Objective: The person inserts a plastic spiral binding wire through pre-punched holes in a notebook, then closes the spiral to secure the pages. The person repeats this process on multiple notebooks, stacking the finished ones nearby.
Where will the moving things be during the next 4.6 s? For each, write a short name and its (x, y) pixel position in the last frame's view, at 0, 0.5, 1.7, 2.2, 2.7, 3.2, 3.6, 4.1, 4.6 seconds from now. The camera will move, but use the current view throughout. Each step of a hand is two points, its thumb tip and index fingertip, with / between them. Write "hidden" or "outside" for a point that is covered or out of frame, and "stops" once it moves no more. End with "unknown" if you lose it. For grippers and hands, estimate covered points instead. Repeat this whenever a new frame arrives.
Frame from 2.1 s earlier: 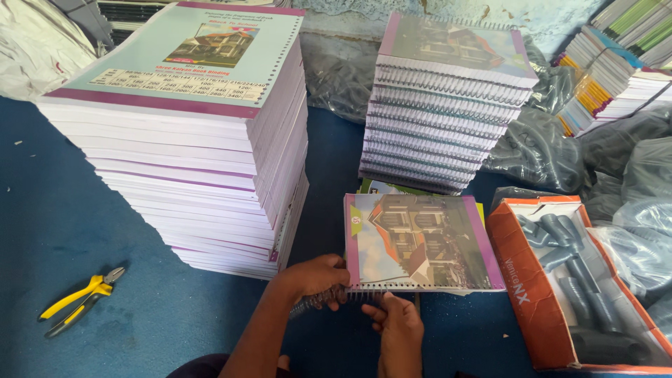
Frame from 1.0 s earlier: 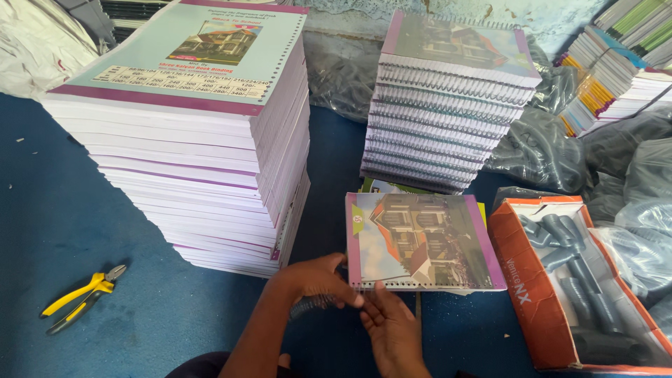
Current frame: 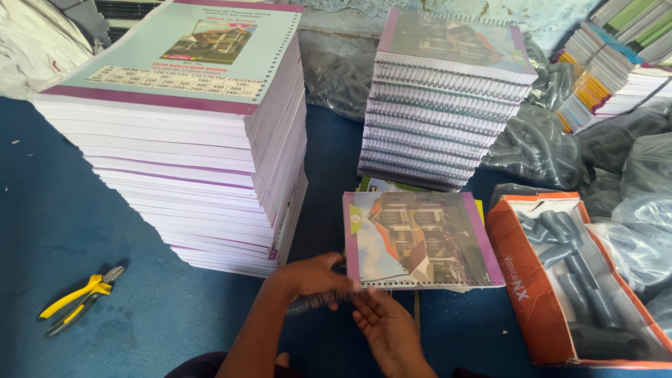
left hand: (354, 288)/(340, 265) (352, 286)/(339, 265) (355, 292)/(343, 265) (348, 300)/(332, 253) (343, 305)/(337, 291) (355, 290)/(341, 298) (355, 296)/(343, 288) (348, 286)/(337, 297) (354, 291)/(340, 296)
right hand: (374, 287)/(367, 288) (392, 296)/(385, 295) (393, 281)/(382, 282) (386, 272)/(374, 286) (375, 287)/(373, 284) (382, 280)/(374, 286) (381, 284)/(377, 295) (396, 297)/(389, 296) (394, 287)/(393, 294)

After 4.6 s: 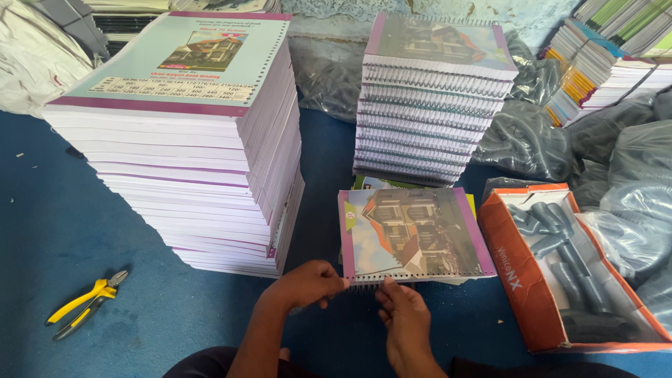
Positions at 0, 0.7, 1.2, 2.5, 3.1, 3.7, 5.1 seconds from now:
left hand: (349, 285)/(336, 291) (347, 280)/(339, 301) (349, 285)/(339, 297) (341, 275)/(336, 293) (345, 300)/(339, 284) (350, 305)/(342, 284) (348, 282)/(338, 296)
right hand: (389, 280)/(388, 288) (386, 277)/(377, 275) (381, 276)/(373, 279) (402, 286)/(394, 286) (399, 271)/(389, 289) (384, 272)/(379, 283) (408, 288)/(402, 286)

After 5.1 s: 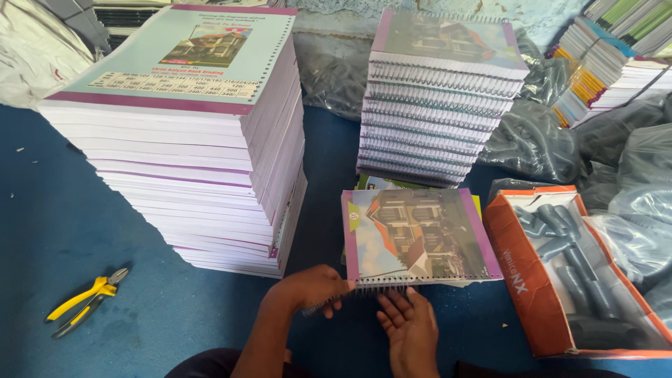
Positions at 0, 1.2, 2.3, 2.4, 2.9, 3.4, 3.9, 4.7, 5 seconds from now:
left hand: (352, 283)/(341, 296) (351, 303)/(342, 286) (353, 298)/(343, 286) (353, 299)/(342, 288) (351, 303)/(343, 286) (358, 296)/(343, 291) (361, 296)/(344, 296) (355, 283)/(344, 303) (356, 283)/(344, 300)
right hand: (413, 290)/(406, 287) (411, 279)/(397, 286) (409, 284)/(407, 290) (409, 279)/(404, 289) (409, 277)/(393, 287) (396, 275)/(385, 282) (391, 275)/(380, 282) (417, 289)/(410, 288) (417, 292)/(408, 289)

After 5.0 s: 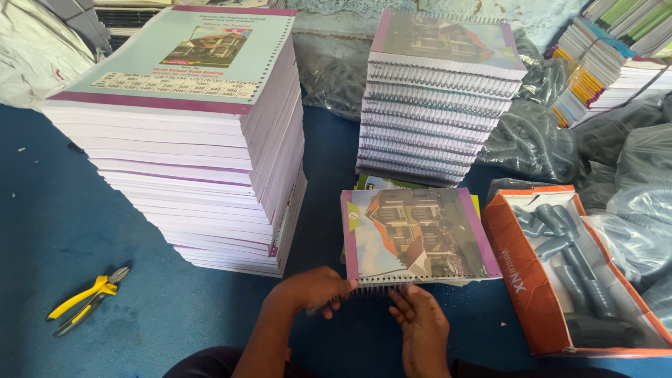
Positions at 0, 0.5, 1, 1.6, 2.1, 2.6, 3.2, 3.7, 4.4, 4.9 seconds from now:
dark plastic spiral coil: (360, 290) (363, 290) (364, 290) (360, 288) (361, 288) (362, 283) (356, 278) stops
left hand: (355, 282)/(342, 300) (358, 290)/(342, 296) (353, 289)/(342, 299) (379, 289)/(367, 305) (368, 277)/(371, 283) (364, 275)/(364, 276) (357, 257)/(363, 270) (344, 275)/(347, 268) (349, 273)/(354, 268) (345, 266)/(357, 272)
right hand: (416, 291)/(407, 288) (414, 283)/(410, 290) (408, 273)/(394, 278) (395, 268)/(388, 290) (400, 274)/(392, 276) (397, 271)/(396, 282) (410, 287)/(403, 287) (407, 275)/(405, 288) (403, 270)/(393, 284) (397, 269)/(395, 274)

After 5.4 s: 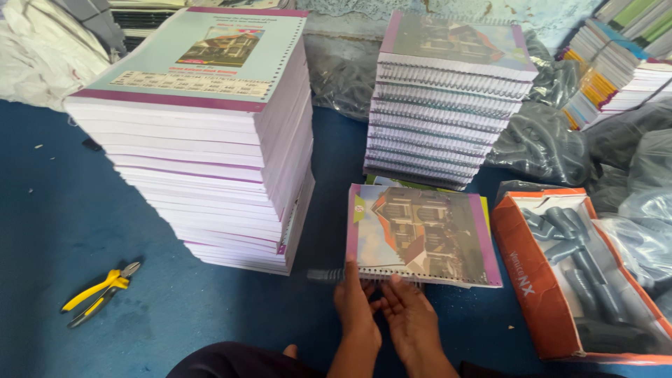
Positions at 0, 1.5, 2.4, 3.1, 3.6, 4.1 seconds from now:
left hand: (351, 261)/(363, 274) (355, 275)/(351, 273) (364, 264)/(363, 276) (362, 261)/(363, 277) (361, 268)/(364, 271) (352, 276)/(351, 272)
right hand: (398, 279)/(400, 277) (423, 271)/(404, 290) (402, 282)/(400, 273) (404, 281)/(398, 279) (426, 285)/(420, 286) (424, 269)/(412, 287)

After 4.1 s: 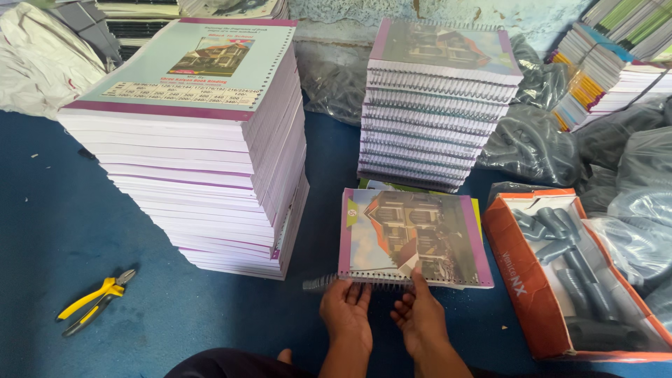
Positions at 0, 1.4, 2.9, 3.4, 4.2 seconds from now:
left hand: (345, 278)/(345, 274) (356, 269)/(350, 278) (346, 278)/(343, 273) (342, 268)/(346, 267) (364, 269)/(360, 272)
right hand: (417, 270)/(406, 288) (402, 279)/(396, 274) (425, 270)/(410, 287) (404, 277)/(402, 278) (410, 279)/(402, 280)

